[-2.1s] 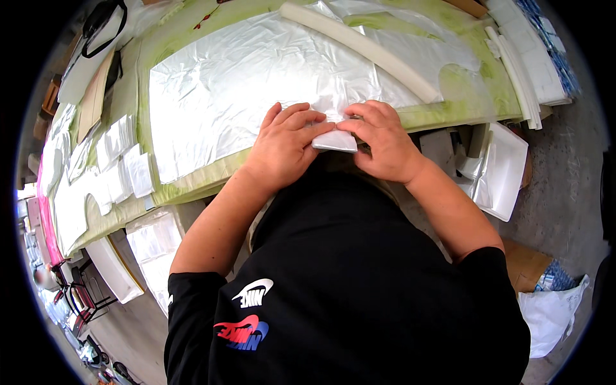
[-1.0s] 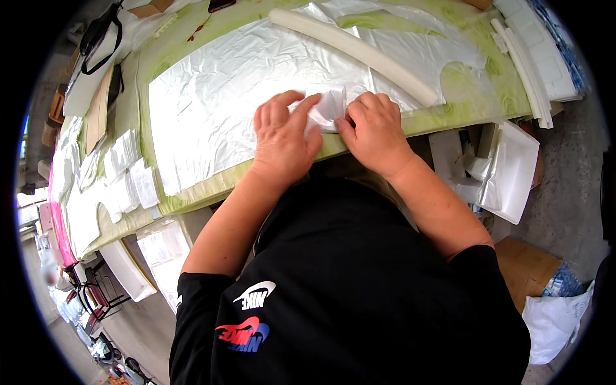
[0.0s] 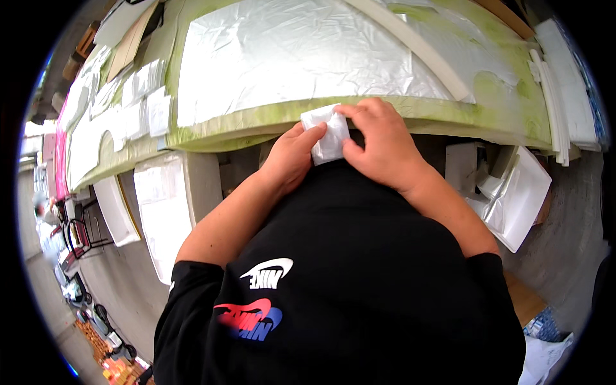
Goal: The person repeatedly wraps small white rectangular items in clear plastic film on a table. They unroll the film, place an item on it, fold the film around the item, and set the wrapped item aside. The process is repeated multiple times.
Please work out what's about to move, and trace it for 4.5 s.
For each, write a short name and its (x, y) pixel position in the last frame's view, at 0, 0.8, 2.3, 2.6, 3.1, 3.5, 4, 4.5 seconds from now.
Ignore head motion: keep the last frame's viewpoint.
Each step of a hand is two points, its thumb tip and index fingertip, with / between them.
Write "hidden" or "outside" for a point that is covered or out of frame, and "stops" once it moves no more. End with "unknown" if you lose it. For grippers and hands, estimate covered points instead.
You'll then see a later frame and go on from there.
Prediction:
white foam tube: (414, 40) (414, 40) (389, 42) (401, 50) (421, 49) stops
thin white plastic bag: (325, 134) (156, 121) stops
thin white plastic bag: (322, 53) (322, 53) (322, 53) (322, 53) (387, 57) (390, 57) (400, 78) (362, 46)
left hand: (322, 123)/(333, 121) (143, 117)/(139, 115) (395, 83)/(408, 65) (432, 81)/(434, 70) (439, 90)/(434, 84) (439, 72)/(432, 71) (446, 65)/(440, 66) outside
right hand: (348, 138)/(344, 109) (316, 108)/(314, 100) (389, 119)/(408, 88) (411, 131)/(419, 112) (426, 145)/(428, 131) (439, 102)/(441, 85) (459, 67)/(468, 42) (465, 66)/(478, 49)

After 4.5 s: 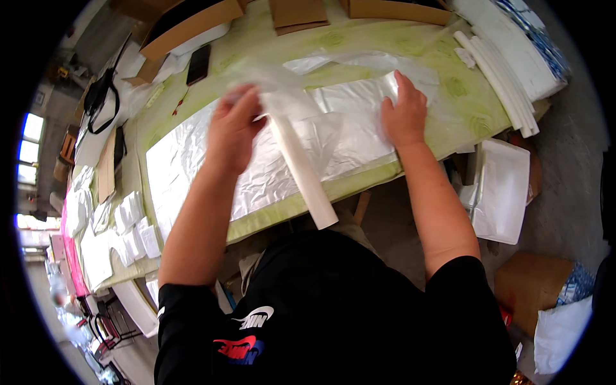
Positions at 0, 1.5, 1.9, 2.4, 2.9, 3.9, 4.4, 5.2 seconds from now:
white foam tube: (296, 159) (265, 165) (256, 171) (230, 178) (230, 177) (196, 199) (173, 215) (151, 201)
thin white plastic bag: (294, 120) (269, 131) (280, 128) (282, 135) (282, 140) (252, 146) (223, 167) (166, 182)
left hand: (250, 94)/(251, 89) (273, 162)/(264, 130) (279, 164)/(277, 150) (260, 186)/(265, 166) (258, 187)/(264, 166) (208, 192)/(211, 172) (196, 212)/(187, 198) (162, 207)/(141, 187)
right hand: (387, 100)/(393, 74) (302, 244)/(292, 232) (304, 212)/(296, 192) (295, 84)/(301, 70) (347, 98)/(346, 77) (234, 219)/(226, 216) (231, 253)/(222, 253) (263, 249)/(255, 248)

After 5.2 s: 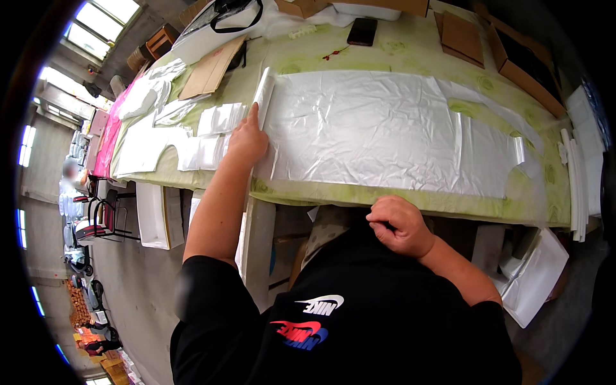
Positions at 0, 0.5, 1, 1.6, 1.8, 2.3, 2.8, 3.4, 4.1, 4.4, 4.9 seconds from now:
white foam tube: (260, 120) (375, 140) (415, 172) (420, 185) (439, 222) (457, 258) (431, 160) (471, 137) stops
thin white plastic bag: (261, 116) (370, 130) (404, 164) (407, 172) (407, 160) (408, 157) (411, 173) (412, 181) (413, 155) (413, 154) (420, 161)
left hand: (266, 132)/(253, 102) (382, 132)/(355, 98) (370, 91)/(367, 76) (381, 97)/(379, 91) (383, 100)/(379, 91) (408, 104)/(402, 78) (392, 216)/(422, 200) (393, 210)/(418, 185) (403, 182)/(403, 147) (410, 178)/(406, 136) (414, 203)/(424, 161)
right hand: (373, 224)/(373, 219) (380, 218)/(384, 170) (424, 242)/(428, 199) (431, 258)/(447, 209) (449, 305)/(460, 262) (457, 319)/(468, 293) (474, 199)/(479, 172) (429, 221)/(427, 190) (427, 173)/(430, 175) (426, 163)/(429, 170) (430, 189)/(435, 175)

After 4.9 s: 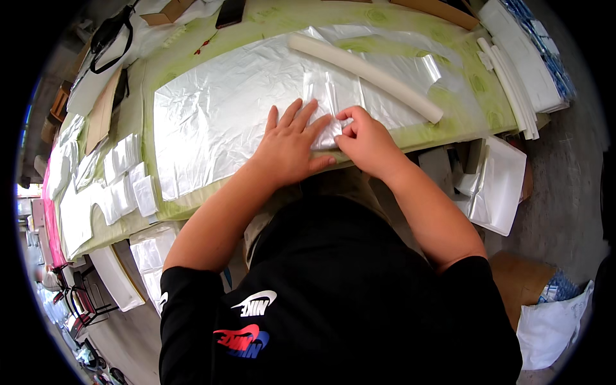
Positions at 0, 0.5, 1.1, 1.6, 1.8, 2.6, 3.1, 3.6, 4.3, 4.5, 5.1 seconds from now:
white foam tube: (371, 72) (371, 72) (371, 72) (371, 72) (371, 72) (371, 72) (371, 72) (371, 72) (366, 71) (354, 89) (331, 100)
thin white plastic bag: (325, 116) (323, 140) (320, 119) (326, 119) (326, 116) (270, 203) (118, 189) (122, 196) stops
thin white plastic bag: (274, 91) (274, 91) (274, 91) (274, 91) (274, 91) (274, 91) (274, 91) (274, 91) (274, 91) (274, 91) (336, 87)
left hand: (329, 160)/(324, 113) (305, 163)/(315, 137) (312, 132)/(298, 116) (327, 142)/(326, 108) (324, 177)/(324, 148) (249, 188)/(254, 179) (109, 173)/(107, 167) (108, 158)/(94, 155) (208, 139)/(200, 113) (302, 115)/(303, 84) (397, 117)/(392, 104)
right hand: (339, 140)/(341, 123) (349, 166)/(332, 140) (339, 133)/(343, 130) (339, 130)/(338, 106) (334, 124)/(336, 103) (269, 179)/(263, 166) (279, 176)/(273, 171) (275, 176)/(268, 172) (409, 114)/(408, 86) (372, 139)/(381, 103) (387, 160)/(389, 142)

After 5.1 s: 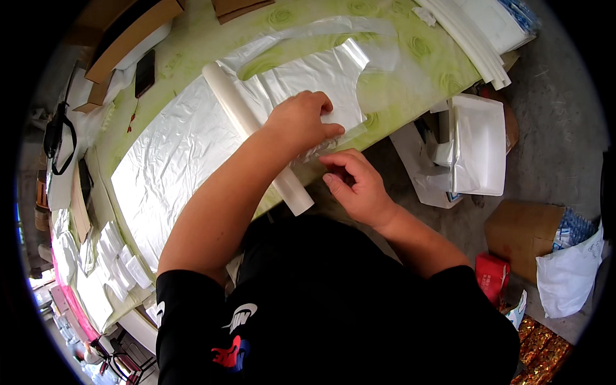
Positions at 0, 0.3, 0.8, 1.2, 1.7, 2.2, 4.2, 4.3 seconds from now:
white foam tube: (255, 136) (255, 136) (255, 136) (255, 136) (255, 136) (248, 138) (213, 162) (215, 161)
thin white plastic bag: (274, 101) (280, 105) (295, 103) (300, 109) (232, 138) (239, 132) stops
left hand: (330, 124)/(323, 110) (331, 118)/(323, 112) (318, 106)/(314, 106) (317, 61)/(313, 61) (155, 171)/(149, 165) (243, 155)/(224, 125) (233, 182)/(226, 153) (233, 183)/(226, 153)
right hand: (327, 180)/(323, 161) (349, 172)/(347, 158) (353, 65)/(355, 39) (332, 87)/(313, 57) (347, 63)/(348, 44) (345, 77)/(341, 62) (222, 112)/(220, 85) (234, 92)/(238, 66)

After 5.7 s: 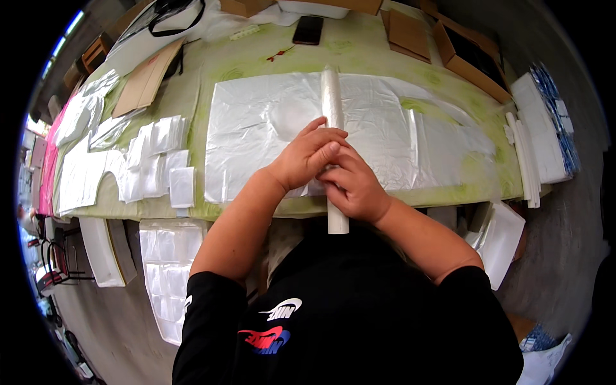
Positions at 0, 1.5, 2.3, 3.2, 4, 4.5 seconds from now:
white foam tube: (335, 147) (238, 135) (352, 162) (395, 219) (374, 162) (393, 108)
thin white plastic bag: (332, 125) (240, 129) (356, 153) (354, 157) stops
left hand: (337, 147)/(345, 144) (248, 127)/(224, 104) (321, 90)/(307, 74) (317, 99)/(308, 92) (343, 237)/(362, 188) (333, 205)/(362, 177)
right hand: (327, 188)/(320, 181) (337, 225)/(331, 206) (376, 238)/(371, 191) (433, 294)/(433, 254) (427, 218)/(431, 193) (412, 170)/(415, 141)

